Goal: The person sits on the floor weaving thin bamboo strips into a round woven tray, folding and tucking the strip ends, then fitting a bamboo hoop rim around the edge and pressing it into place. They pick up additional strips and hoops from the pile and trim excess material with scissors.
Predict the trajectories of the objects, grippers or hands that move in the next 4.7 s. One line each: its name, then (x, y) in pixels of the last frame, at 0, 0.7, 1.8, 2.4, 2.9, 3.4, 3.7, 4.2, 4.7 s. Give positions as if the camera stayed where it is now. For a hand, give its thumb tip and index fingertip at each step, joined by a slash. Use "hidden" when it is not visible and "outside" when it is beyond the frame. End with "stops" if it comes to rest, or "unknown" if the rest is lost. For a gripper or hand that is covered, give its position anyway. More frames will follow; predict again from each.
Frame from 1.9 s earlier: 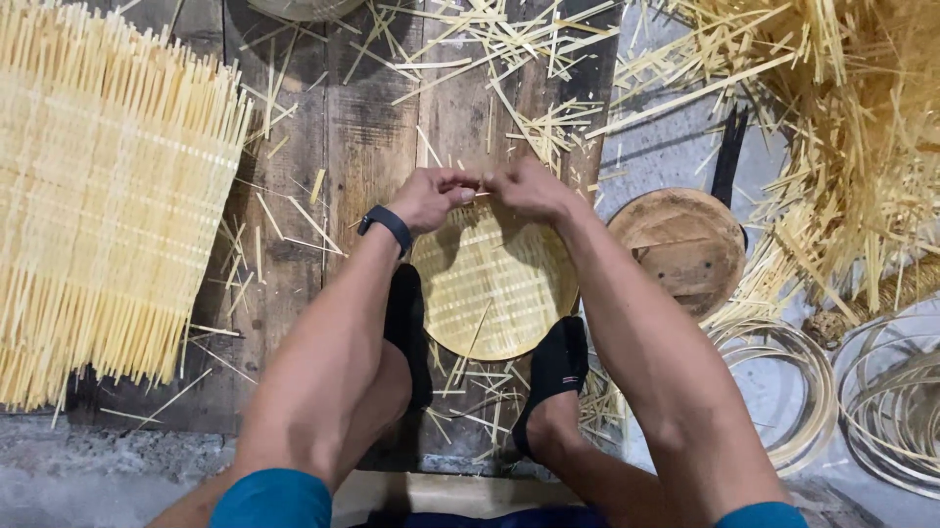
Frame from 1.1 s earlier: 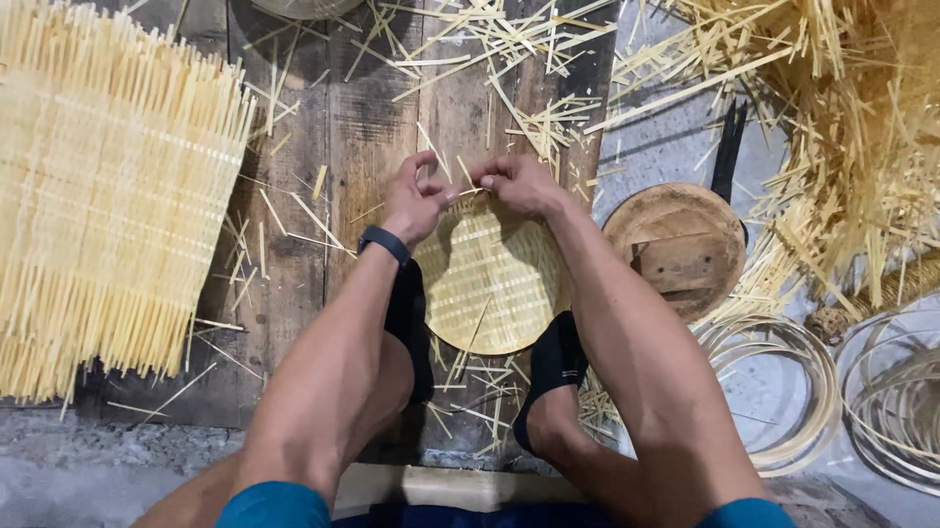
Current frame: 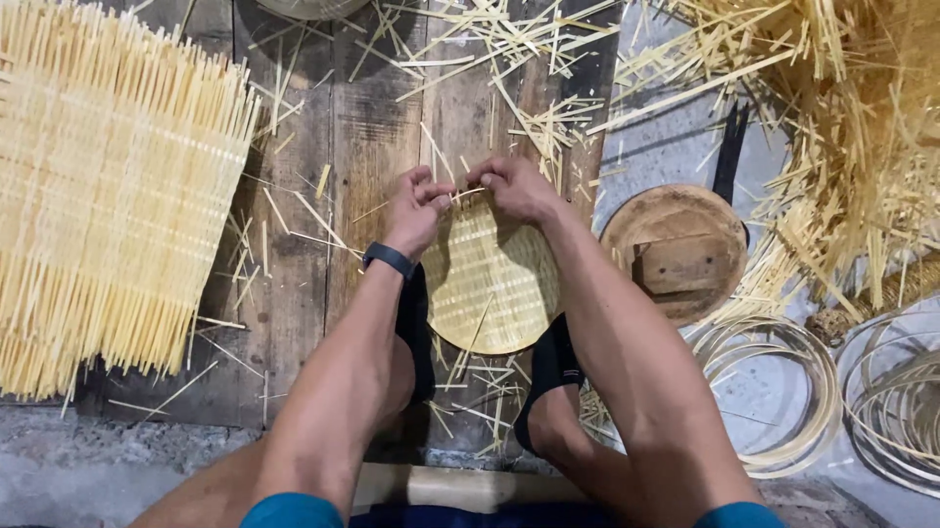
round woven bamboo tray: (492, 273) (491, 276) (494, 273) (495, 270) (497, 269) (501, 265) (497, 264) (502, 221) (502, 233)
bamboo rim hoop: hidden hidden (777, 121) (777, 121) (818, 99) (831, 113) (820, 100) (762, 131) (518, 251)
left hand: (446, 200)/(426, 170) (457, 195)/(456, 182) (469, 190)/(479, 184) (470, 187)/(486, 183) (490, 191)/(495, 174) (479, 186)/(489, 177) (468, 184)/(473, 174) (429, 187)/(426, 179) (419, 201)/(414, 194)
right hand: (482, 177)/(471, 180) (485, 179)/(477, 180) (508, 182)/(502, 173) (520, 163)/(512, 163) (779, 188)/(823, 200) (688, 154)/(703, 139) (666, 190)/(689, 170) (621, 159)/(622, 167) (438, 286)/(452, 279)

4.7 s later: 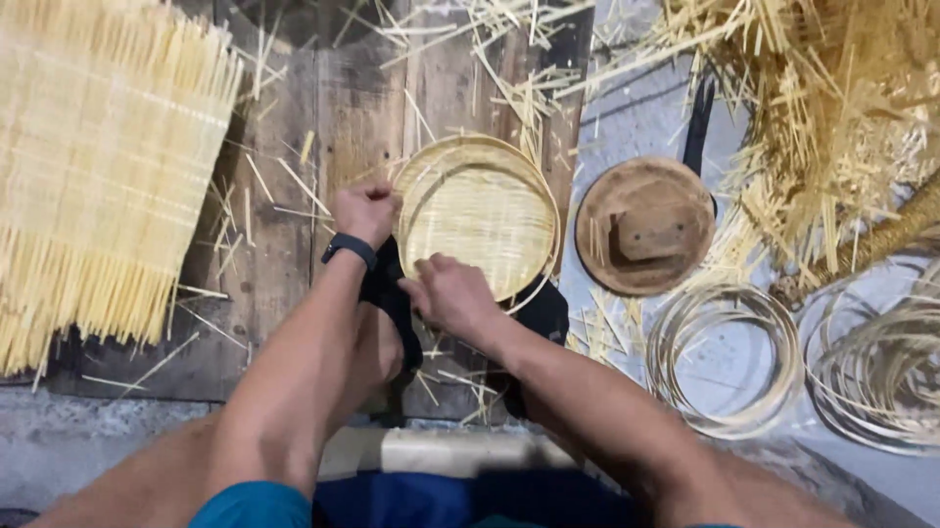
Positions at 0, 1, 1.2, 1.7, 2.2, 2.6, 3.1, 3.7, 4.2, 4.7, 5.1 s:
round woven bamboo tray: (477, 224) (473, 227) (472, 229) (471, 224) (468, 230) (476, 223) (485, 225) (482, 226) (478, 230) (475, 228) (456, 222)
bamboo rim hoop: (479, 224) (457, 226) (455, 229) (458, 228) (477, 228) (511, 193) (541, 176) (571, 188) (591, 205) (612, 244) (559, 248)
left hand: (395, 194)/(391, 188) (397, 203)/(397, 206) (398, 206)/(401, 199) (398, 208)/(398, 204) (393, 213)/(395, 213) (443, 166)/(446, 129) (445, 162)/(467, 137) (468, 160)/(469, 146) (469, 150)/(470, 146) (468, 154)/(486, 152) (442, 164)/(467, 158)
right hand: (414, 274)/(428, 267) (536, 171)/(534, 161) (535, 173)/(533, 164) (533, 175)/(532, 168) (532, 176)/(530, 168) (534, 176)/(535, 167) (548, 170)/(543, 162) (569, 210)/(565, 204) (555, 223)/(564, 204) (782, 472)/(786, 464) outside

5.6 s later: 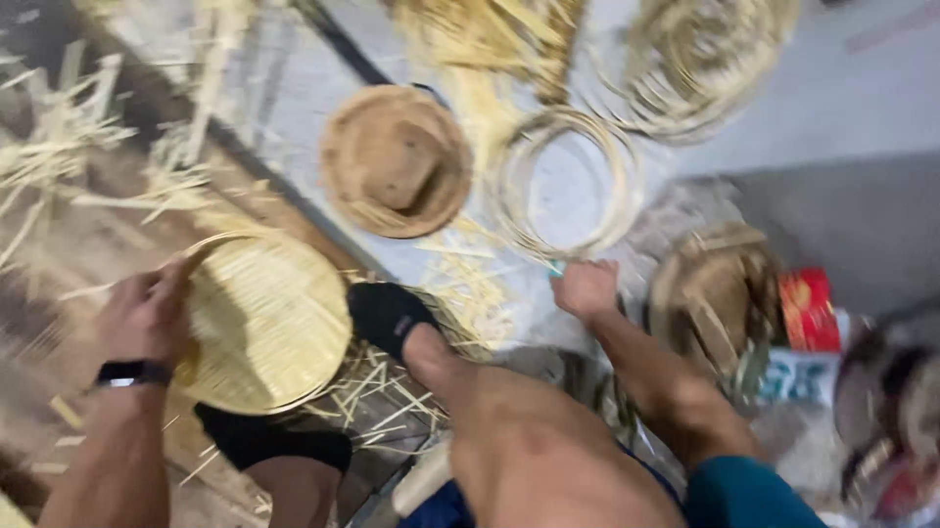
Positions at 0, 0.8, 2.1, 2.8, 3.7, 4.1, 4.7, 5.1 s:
round woven bamboo tray: (261, 321) (266, 335) (257, 334) (258, 318) (254, 305) (257, 305) (266, 300) (240, 323)
bamboo rim hoop: (261, 324) (268, 337) (259, 336) (260, 319) (255, 306) (258, 306) (267, 301) (240, 323)
small green clip: (555, 267) (274, 238) (93, 333) stops
left hand: (179, 287)/(188, 268) (193, 303)/(187, 272) (171, 328)/(169, 294) (267, 428)/(238, 407) (266, 400)/(256, 393) (269, 404)/(256, 393) (270, 399)/(262, 392) (291, 407)/(277, 401)
right hand: (558, 281)/(573, 280) (289, 251)/(290, 221) (321, 405)/(320, 388) (339, 367)/(338, 362) (335, 360)/(326, 357) (337, 354)/(333, 351) (339, 347)/(335, 338) (343, 349)/(333, 348)

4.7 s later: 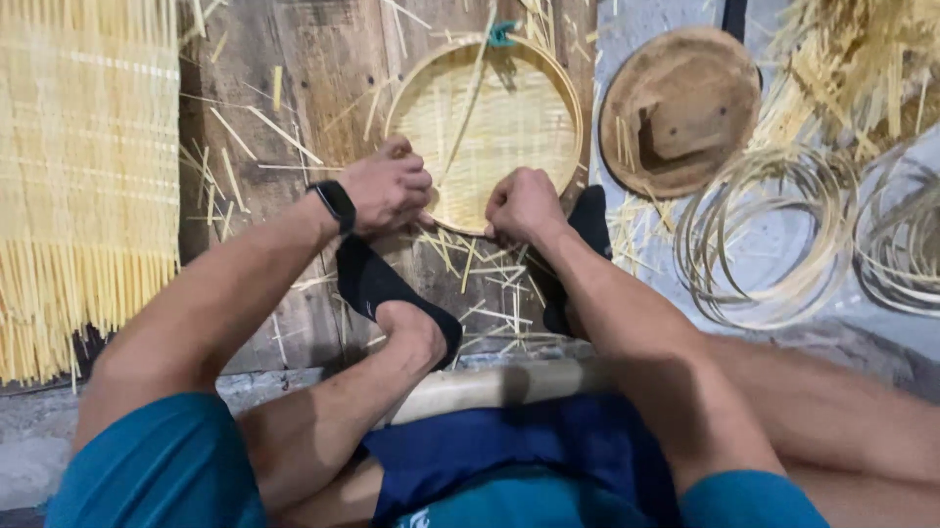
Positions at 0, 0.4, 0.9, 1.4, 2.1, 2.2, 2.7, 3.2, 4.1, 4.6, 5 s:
round woven bamboo tray: (485, 136) (457, 135) (453, 133) (459, 129) (443, 138) (450, 136) (462, 124) (456, 107) (464, 133) (463, 147) (452, 153)
bamboo rim hoop: (485, 138) (457, 135) (453, 133) (459, 129) (443, 138) (450, 136) (462, 124) (456, 107) (464, 133) (463, 147) (452, 153)
left hand: (421, 215)/(419, 205) (431, 237)/(422, 222) (437, 235)/(418, 214) (444, 244)/(431, 231) (437, 233)/(417, 221) (438, 226)/(419, 215) (441, 224)/(429, 203) (375, 150)/(353, 150) (373, 156)/(361, 156) (387, 175)/(369, 176) (364, 149)/(355, 132)
right hand: (491, 224)/(491, 214) (508, 228)/(502, 219) (470, 30)/(492, 41) (427, 61)/(458, 46) (495, 73)/(507, 73) (507, 63)/(519, 65) (465, 227)/(475, 211) (456, 223)/(473, 203) (547, 155)/(568, 147) (560, 140)/(564, 141) (525, 111)/(534, 95)

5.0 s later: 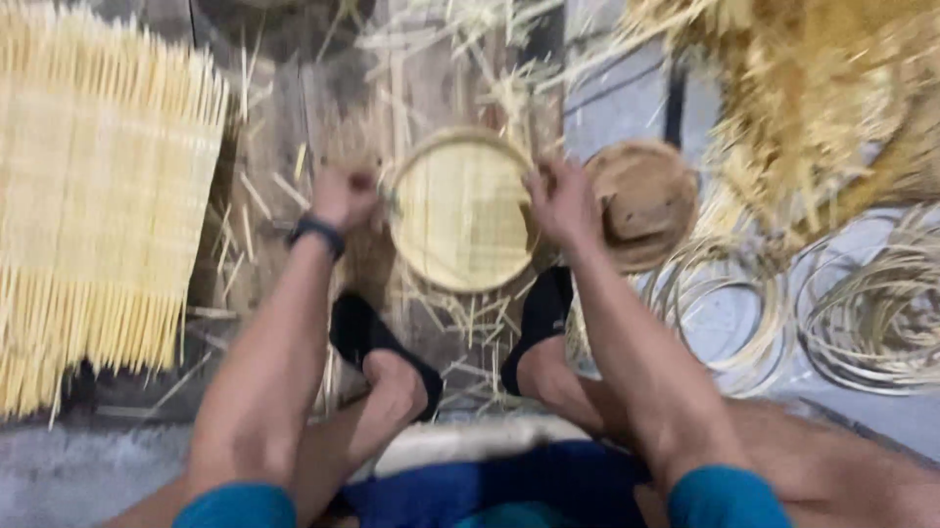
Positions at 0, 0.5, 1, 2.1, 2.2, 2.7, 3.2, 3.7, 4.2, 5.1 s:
round woven bamboo tray: (464, 211) (457, 223) (460, 238) (448, 144) (457, 153) (448, 145) (461, 167) (459, 156) (454, 155) (452, 160)
bamboo rim hoop: (464, 211) (457, 223) (460, 238) (448, 144) (457, 153) (448, 145) (461, 167) (459, 156) (454, 155) (452, 160)
left hand: (388, 205)/(382, 192) (428, 164)/(430, 150) (416, 179)/(421, 176) (429, 235)/(415, 228) (430, 234)/(414, 228) (400, 215)/(385, 200) (393, 199)/(381, 196) (448, 247)/(436, 230) (449, 234)/(436, 233) (449, 255)/(446, 236)
right hand: (527, 180)/(534, 169) (460, 145)/(466, 144) (463, 163)/(471, 152) (452, 238)/(459, 226) (454, 240)/(460, 227) (457, 250)/(460, 228) (450, 247)/(461, 238) (475, 237)/(485, 225) (475, 234)/(487, 223) (540, 188)/(552, 178)

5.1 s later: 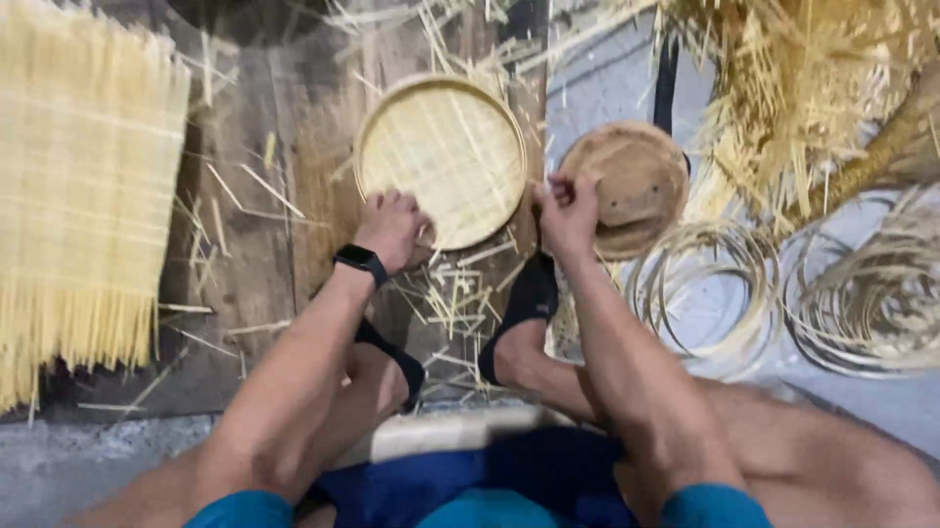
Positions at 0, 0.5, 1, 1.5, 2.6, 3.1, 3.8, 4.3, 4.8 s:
round woven bamboo tray: (442, 163) (447, 131) (442, 142) (442, 166) (437, 163) (437, 164) (425, 155) (437, 152) (448, 186)
bamboo rim hoop: (442, 163) (447, 131) (442, 142) (442, 166) (437, 163) (437, 164) (425, 155) (437, 152) (448, 186)
left hand: (440, 260)/(437, 240) (445, 232)/(443, 215) (447, 225)/(440, 223) (371, 197)/(356, 165) (438, 259)/(429, 259) (455, 256)/(451, 229) (447, 246)/(434, 249) (378, 211)/(359, 193) (375, 207)/(366, 206)
right hand: (532, 191)/(545, 181) (478, 221)/(486, 208) (478, 228)/(479, 219) (521, 181)/(529, 168) (466, 255)/(472, 243) (528, 190)/(520, 168) (464, 243)/(472, 229) (513, 180)/(524, 166) (529, 179)/(533, 175)

